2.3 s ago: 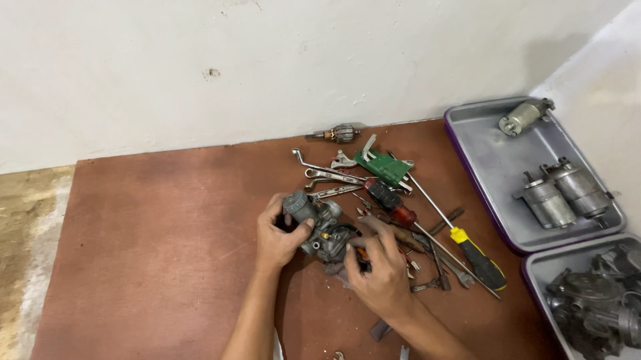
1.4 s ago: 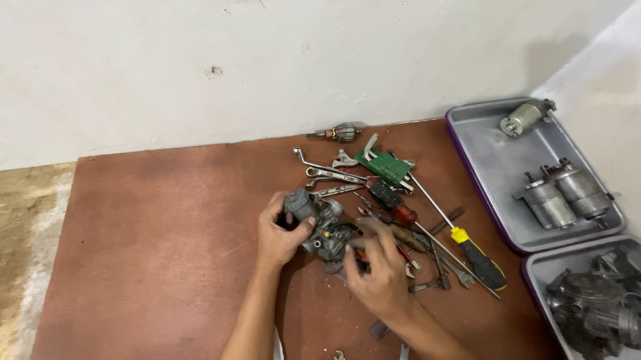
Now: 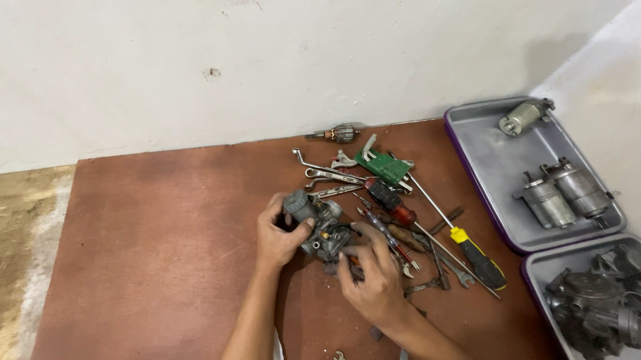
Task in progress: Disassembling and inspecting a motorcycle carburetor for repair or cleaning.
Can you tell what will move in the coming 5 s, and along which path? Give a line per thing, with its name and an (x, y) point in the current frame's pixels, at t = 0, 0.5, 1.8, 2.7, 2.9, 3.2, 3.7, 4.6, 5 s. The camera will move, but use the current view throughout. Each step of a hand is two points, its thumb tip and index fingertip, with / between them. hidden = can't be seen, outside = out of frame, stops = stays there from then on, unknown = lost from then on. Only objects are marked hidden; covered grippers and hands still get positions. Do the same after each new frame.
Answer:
orange-handled cutter: (355, 262) (356, 261) (364, 256) (354, 262) (357, 259) (393, 242) (423, 280) stops
dirty grey-brown rag: (332, 270) (332, 270) (332, 270) (332, 270) (332, 270) (332, 270) (360, 278) (348, 265) (359, 260)
left hand: (311, 224)/(306, 203) (310, 224)/(306, 203) (309, 223)/(304, 202) (309, 223)/(306, 204) (309, 223)/(305, 202) (312, 221)/(302, 211) (316, 220)/(302, 215) (309, 222)/(305, 207) (308, 217)/(302, 212)
right hand: (341, 256)/(347, 251) (343, 253)/(349, 249) (349, 250)/(355, 245) (341, 255)/(347, 251) (342, 251)/(349, 248) (375, 237)/(383, 233) (364, 272)/(367, 263) (345, 253)/(342, 247) (334, 263)/(350, 234)

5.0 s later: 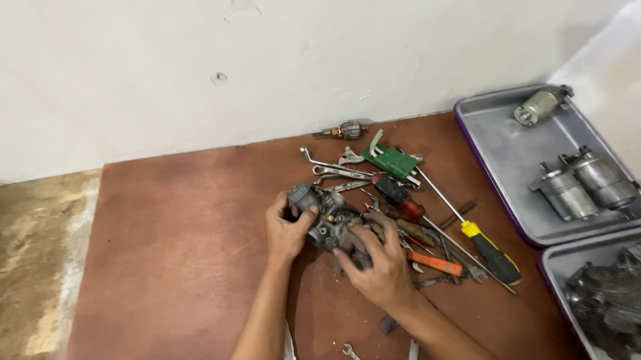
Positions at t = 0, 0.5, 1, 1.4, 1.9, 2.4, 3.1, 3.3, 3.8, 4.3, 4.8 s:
grey metal carburetor: (324, 215) (334, 213) (347, 227) (342, 221) (337, 223) (319, 218) (318, 211) stops
orange-handled cutter: (433, 262) (433, 262) (433, 262) (433, 262) (433, 262) (433, 262) (433, 262) (433, 262) (433, 262) (433, 262) (403, 257)
dirty grey-brown rag: (356, 246) (379, 255) (422, 299) (428, 298) (424, 302) (398, 276) (379, 247) (376, 250) (378, 261) (393, 337) (393, 337)
left hand: (313, 211)/(307, 205) (316, 216)/(315, 206) (350, 239)/(323, 219) (342, 231)/(317, 213) (339, 233)/(313, 214) (323, 227)/(297, 206) (324, 229)/(295, 205) (322, 231)/(294, 206) (322, 231)/(294, 207) (316, 226)/(290, 205) (313, 226)/(291, 204)
right hand: (337, 254)/(352, 225) (347, 246)/(370, 221) (389, 245)/(386, 235) (384, 244)/(378, 238) (384, 241)/(380, 233) (363, 230)/(360, 223) (357, 220)/(358, 218) (348, 222)/(349, 222) (346, 229)/(346, 225) (411, 244)/(406, 236) (395, 254)/(399, 245)

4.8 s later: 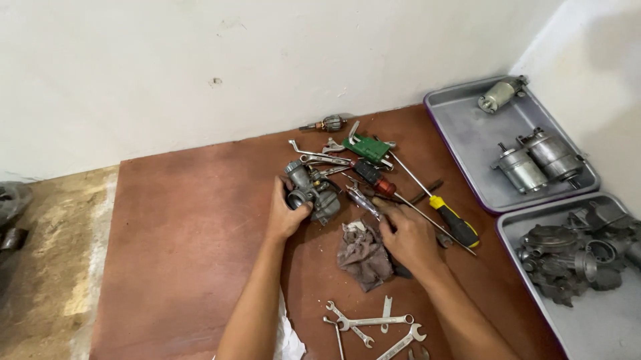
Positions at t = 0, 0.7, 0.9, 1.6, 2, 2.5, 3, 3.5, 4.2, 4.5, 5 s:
orange-handled cutter: (389, 226) (356, 207) (354, 206) (347, 221) (349, 213) (346, 217) (345, 220) (355, 209) (345, 219) (343, 220) (341, 222)
right hand: (377, 219)/(380, 212) (344, 202)/(342, 197) (343, 200)/(342, 195) (337, 205)/(336, 201) (340, 203)/(341, 197) (337, 204)/(339, 201) (335, 207)/(338, 204) (345, 199)/(350, 199) (337, 206)/(340, 204) (335, 208)/(338, 206) (333, 211)/(337, 209)

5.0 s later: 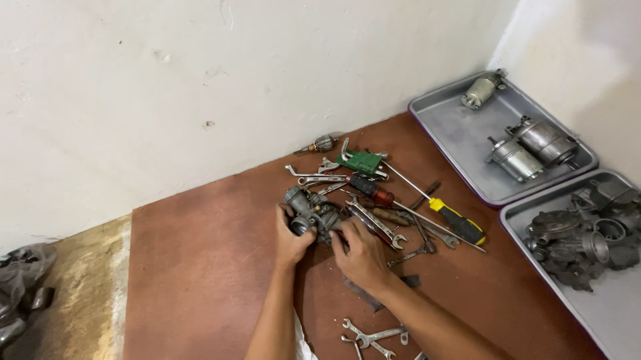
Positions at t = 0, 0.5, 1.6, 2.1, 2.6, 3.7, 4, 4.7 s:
orange-handled cutter: (344, 241) (352, 234) (352, 241) (356, 242) (364, 227) (386, 238) stops
dirty grey-brown rag: (361, 290) (361, 290) (361, 290) (361, 290) (361, 290) (367, 275) (361, 261) (343, 236)
right hand: (333, 232)/(336, 230) (340, 225)/(342, 221) (337, 230)/(339, 228) (338, 227)/(341, 226) (347, 217)/(350, 213) (393, 309)/(382, 288) (365, 257)/(362, 245) (334, 221)/(336, 206)

